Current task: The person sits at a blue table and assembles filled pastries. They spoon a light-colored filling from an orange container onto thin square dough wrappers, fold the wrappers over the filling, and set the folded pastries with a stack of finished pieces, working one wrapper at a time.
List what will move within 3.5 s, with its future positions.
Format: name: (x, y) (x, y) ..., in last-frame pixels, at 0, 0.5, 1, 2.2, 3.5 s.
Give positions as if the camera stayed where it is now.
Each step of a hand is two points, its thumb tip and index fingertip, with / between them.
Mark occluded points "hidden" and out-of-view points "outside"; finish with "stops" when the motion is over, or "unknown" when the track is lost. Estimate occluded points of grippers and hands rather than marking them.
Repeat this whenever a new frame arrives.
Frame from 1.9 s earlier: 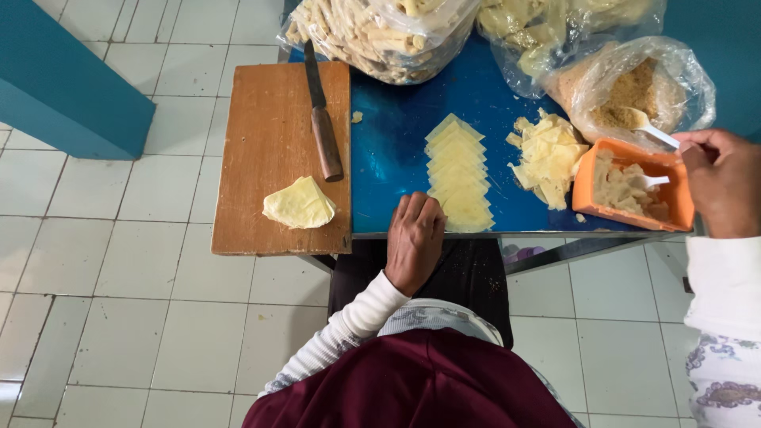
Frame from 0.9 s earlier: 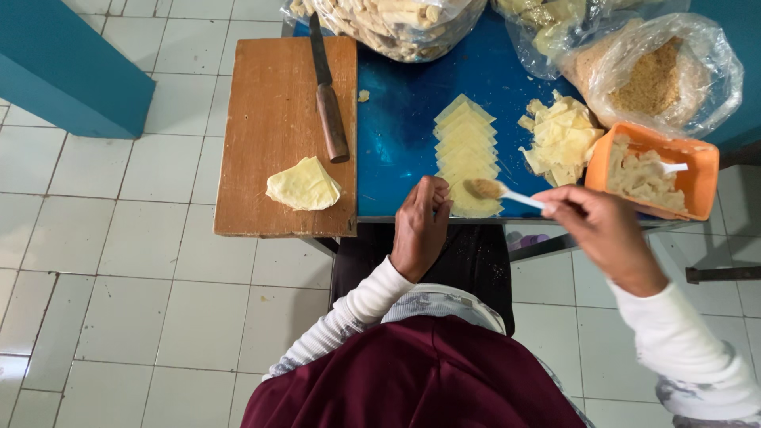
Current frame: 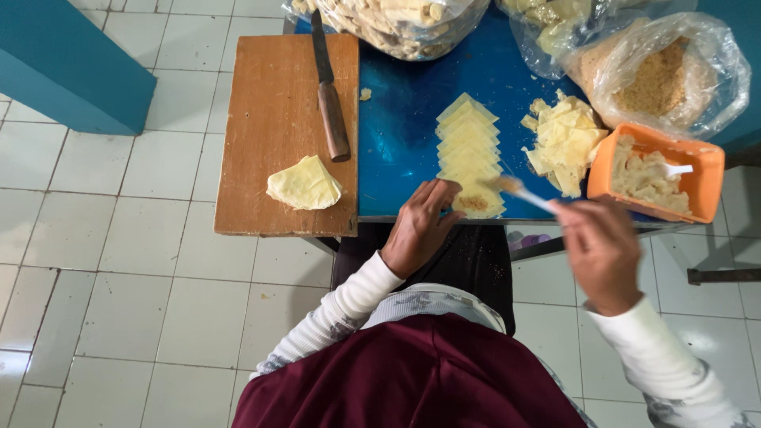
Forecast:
white plastic spoon for brown filling: (523, 194) (644, 104) stops
left hand: (460, 216)/(457, 193) (451, 202)/(456, 187) (450, 202)/(455, 190) (466, 192)/(464, 188) (464, 196)/(466, 182)
right hand: (567, 219)/(558, 207) (647, 103)/(644, 95) (497, 219)/(509, 204) (486, 194)/(486, 186) (481, 191)/(481, 181)

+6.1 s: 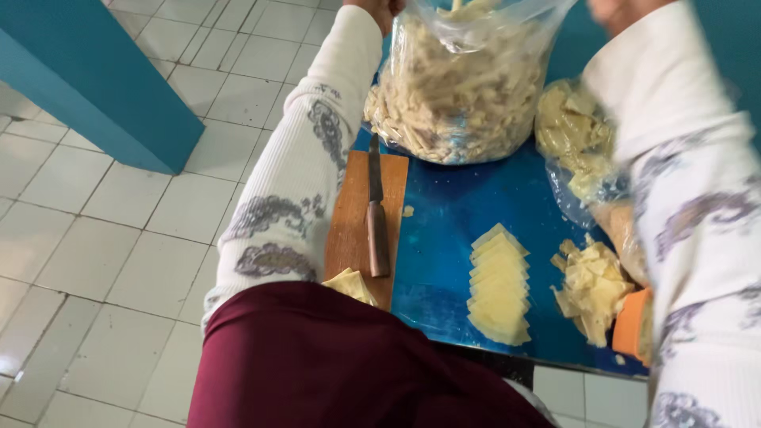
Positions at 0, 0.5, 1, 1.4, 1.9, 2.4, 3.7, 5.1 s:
white plastic spoon for brown filling: (668, 264) (668, 264) (668, 264) (668, 264) (668, 264) (656, 244) (689, 260) (583, 304)
large clear bag of rolled pastries: (461, 81) (469, 89) (483, 137) (485, 193) stops
left hand: (423, 38)/(400, 28) (412, 29)/(394, 24) (492, 116)/(489, 95) (431, 136)/(488, 107) (466, 304)/(453, 291) (463, 302)/(454, 301) (465, 299)/(463, 299) (480, 313)/(476, 295)

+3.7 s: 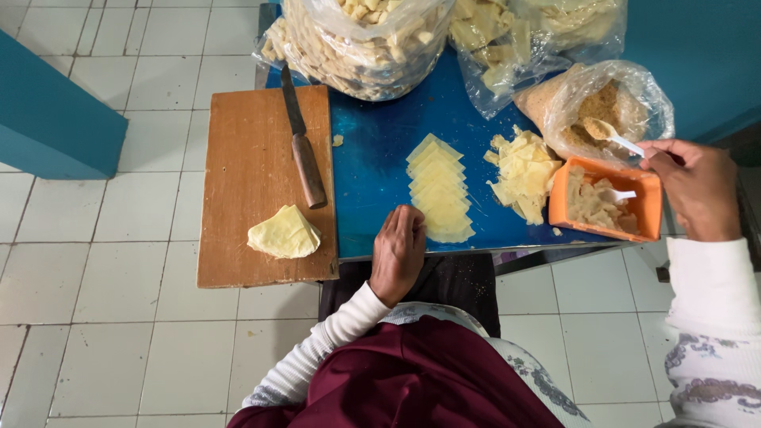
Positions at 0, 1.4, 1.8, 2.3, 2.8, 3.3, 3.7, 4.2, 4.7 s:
white plastic spoon for brown filling: (616, 138) (524, 198) (601, 117) (601, 126) stops
left hand: (420, 222)/(417, 222) (436, 232)/(428, 214) (435, 238)/(435, 218) (436, 240)/(436, 216) (442, 248)/(438, 221) (438, 227)/(437, 222) (435, 225)/(438, 220) (437, 222)/(436, 221) (436, 215)/(437, 214)
right hand: (651, 154)/(644, 146) (559, 218)/(555, 218) (614, 131)/(610, 117) (477, 233)/(480, 229) (463, 238)/(458, 225) (459, 216)/(459, 213) (457, 230)/(452, 218) (453, 228)/(455, 223) (454, 218)/(454, 212)

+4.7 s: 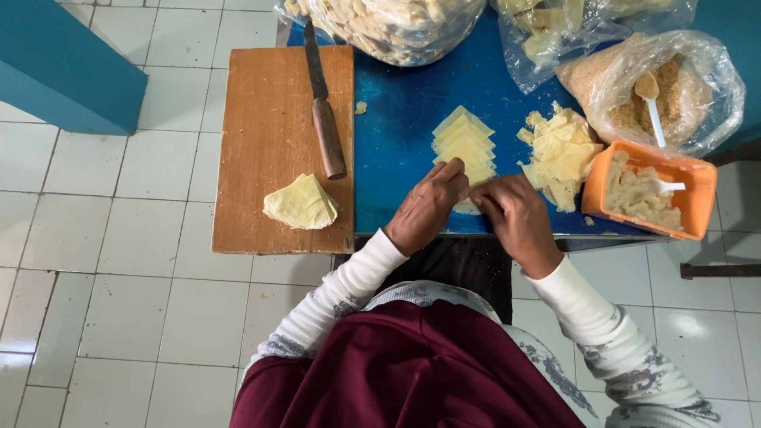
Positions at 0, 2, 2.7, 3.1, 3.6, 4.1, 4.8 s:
white plastic spoon for brown filling: (652, 107) (652, 107) (659, 94) (652, 130) (663, 121) (490, 194) (493, 198)
left hand: (458, 194)/(459, 193) (467, 236)/(473, 204) (466, 237)/(472, 201) (465, 237)/(470, 202) (459, 224)/(463, 199) (445, 202)/(433, 192) (442, 192)/(438, 197)
right hand: (476, 198)/(476, 192) outside (683, 110)/(691, 111) (678, 138)/(672, 145) (694, 139)/(693, 129) (516, 197)/(515, 191) (528, 212)/(528, 205)

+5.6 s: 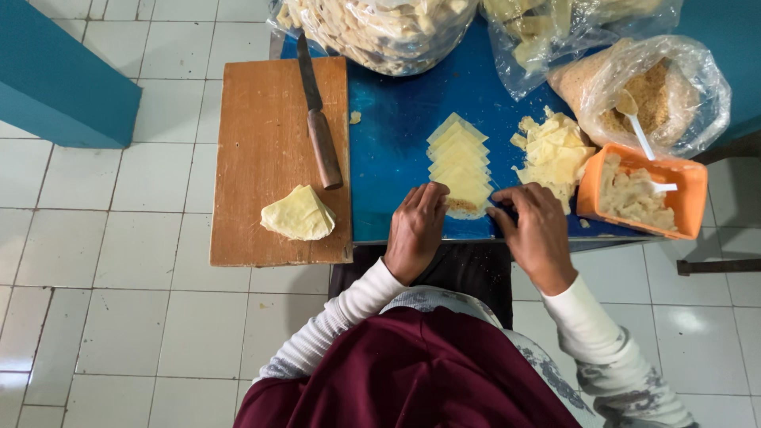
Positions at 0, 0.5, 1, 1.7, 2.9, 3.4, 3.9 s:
left hand: (445, 202)/(444, 194) (447, 198)/(453, 188) (464, 222)/(461, 199) (458, 196)/(459, 193) (453, 185)/(458, 180) (449, 199)/(459, 189) (458, 196)/(460, 187)
right hand: (490, 209)/(497, 199) (489, 202)/(488, 192) (480, 202)/(481, 196) (479, 200)/(474, 190) (468, 195)/(472, 185) (471, 191)/(473, 184) (472, 187)/(474, 180)

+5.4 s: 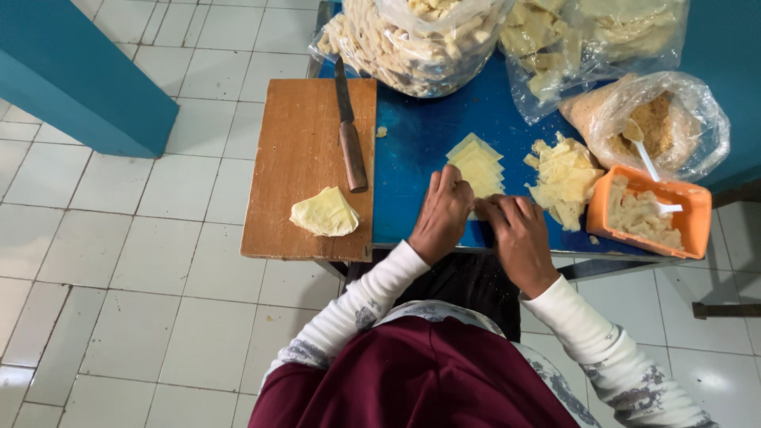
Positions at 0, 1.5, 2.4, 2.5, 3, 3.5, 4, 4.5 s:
white plastic spoon for brown filling: (640, 146) hidden (633, 145) (635, 148) (650, 157) (660, 155) (552, 168) (494, 203)
large clear bag of rolled pastries: (416, 42) (417, 25) (421, 31) stops
left hand: (468, 203)/(465, 196) (479, 240)/(480, 212) (471, 242)/(473, 214) (470, 241)/(474, 214) (469, 242)/(473, 215) (474, 241)/(475, 216) (451, 213)/(437, 203) (452, 210)/(443, 209)
right hand: (490, 219)/(481, 203) outside (650, 170)/(655, 164) (653, 168)/(659, 167) (677, 168)/(675, 173) (689, 166)/(686, 165) (594, 184)/(588, 175) (528, 208)/(529, 202)

